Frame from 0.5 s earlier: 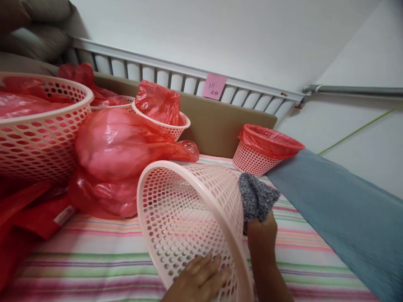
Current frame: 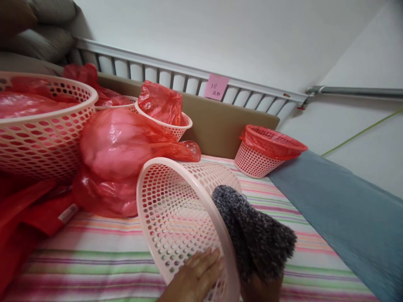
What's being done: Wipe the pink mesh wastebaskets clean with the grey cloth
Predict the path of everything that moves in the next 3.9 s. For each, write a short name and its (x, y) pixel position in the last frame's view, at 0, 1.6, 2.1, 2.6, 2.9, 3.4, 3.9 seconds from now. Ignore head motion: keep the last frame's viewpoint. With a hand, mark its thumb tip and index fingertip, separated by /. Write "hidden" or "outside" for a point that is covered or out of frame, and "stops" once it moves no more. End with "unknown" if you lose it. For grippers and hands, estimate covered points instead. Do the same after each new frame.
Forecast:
pink mesh wastebasket: (191, 218) (194, 226) (192, 225) (186, 224) (194, 227) (189, 225) (187, 225)
grey cloth: (255, 232) (256, 200) (255, 206) (262, 229) (256, 200) (253, 207) (258, 221)
left hand: outside/(225, 263) (222, 293)/(232, 277) (219, 294)/(233, 281) (216, 288)/(228, 269) (223, 296)/(233, 278) (216, 295)/(228, 275) (218, 292)/(229, 270)
right hand: (230, 245)/(233, 225) (243, 204)/(245, 196) (244, 216)/(244, 203) (237, 226)/(237, 213) (242, 207)/(243, 200) (240, 220)/(239, 204) (235, 223)/(234, 211)

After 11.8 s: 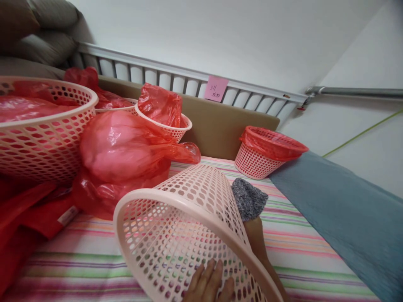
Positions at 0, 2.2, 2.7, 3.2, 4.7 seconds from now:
pink mesh wastebasket: (191, 232) (258, 235) (261, 233) hidden (240, 218)
grey cloth: hidden (218, 225) (207, 233) (195, 241) (202, 225)
left hand: (218, 290)/(228, 281) (186, 280)/(185, 281) (204, 278)/(200, 238) unknown

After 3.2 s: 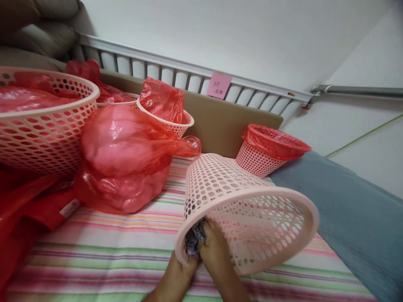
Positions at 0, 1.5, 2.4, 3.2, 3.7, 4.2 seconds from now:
grey cloth: (195, 236) (202, 221) hidden (204, 220) (212, 231) (204, 243)
right hand: (207, 241)/(197, 222) (202, 228)/(199, 215) unknown

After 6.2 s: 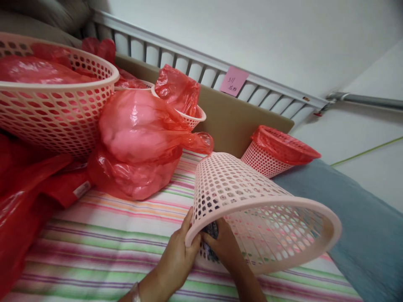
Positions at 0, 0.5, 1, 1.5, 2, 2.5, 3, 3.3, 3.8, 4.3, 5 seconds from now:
pink mesh wastebasket: (252, 211) (252, 212) (252, 212) (253, 213) (252, 212) (255, 212) (253, 213) (250, 212) (246, 206) (244, 205) (242, 204)
grey cloth: hidden (210, 231) (209, 229) (209, 228) (211, 222) (212, 231) (211, 222) (207, 227) (209, 222) (206, 226) (202, 217)
left hand: (200, 233)/(193, 205) (201, 233)/(193, 205) (202, 230)/(195, 205) (200, 231)/(196, 205) (200, 228)/(194, 201) (208, 235)/(206, 213) (205, 234)/(195, 204) (200, 229)/(194, 204) (204, 234)/(196, 207) (202, 238)/(201, 219) (199, 236)/(191, 210)

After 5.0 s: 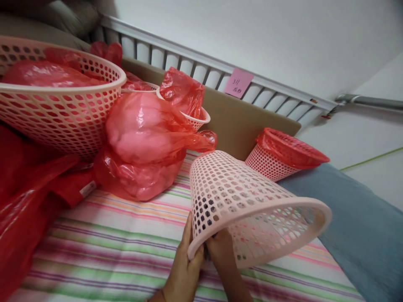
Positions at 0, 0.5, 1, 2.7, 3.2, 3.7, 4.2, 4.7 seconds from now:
pink mesh wastebasket: (247, 208) (244, 207) (245, 207) (236, 207) stops
grey cloth: (205, 220) (209, 216) (204, 219) (202, 213) (204, 213) (226, 225) (222, 218) (223, 228)
right hand: (206, 229)/(206, 213) (212, 225)/(211, 210) (203, 232)/(204, 215) (206, 225)/(209, 209) (207, 225)/(209, 207) (223, 219)/(216, 215) (231, 229)/(214, 217) (236, 216)/(216, 209)

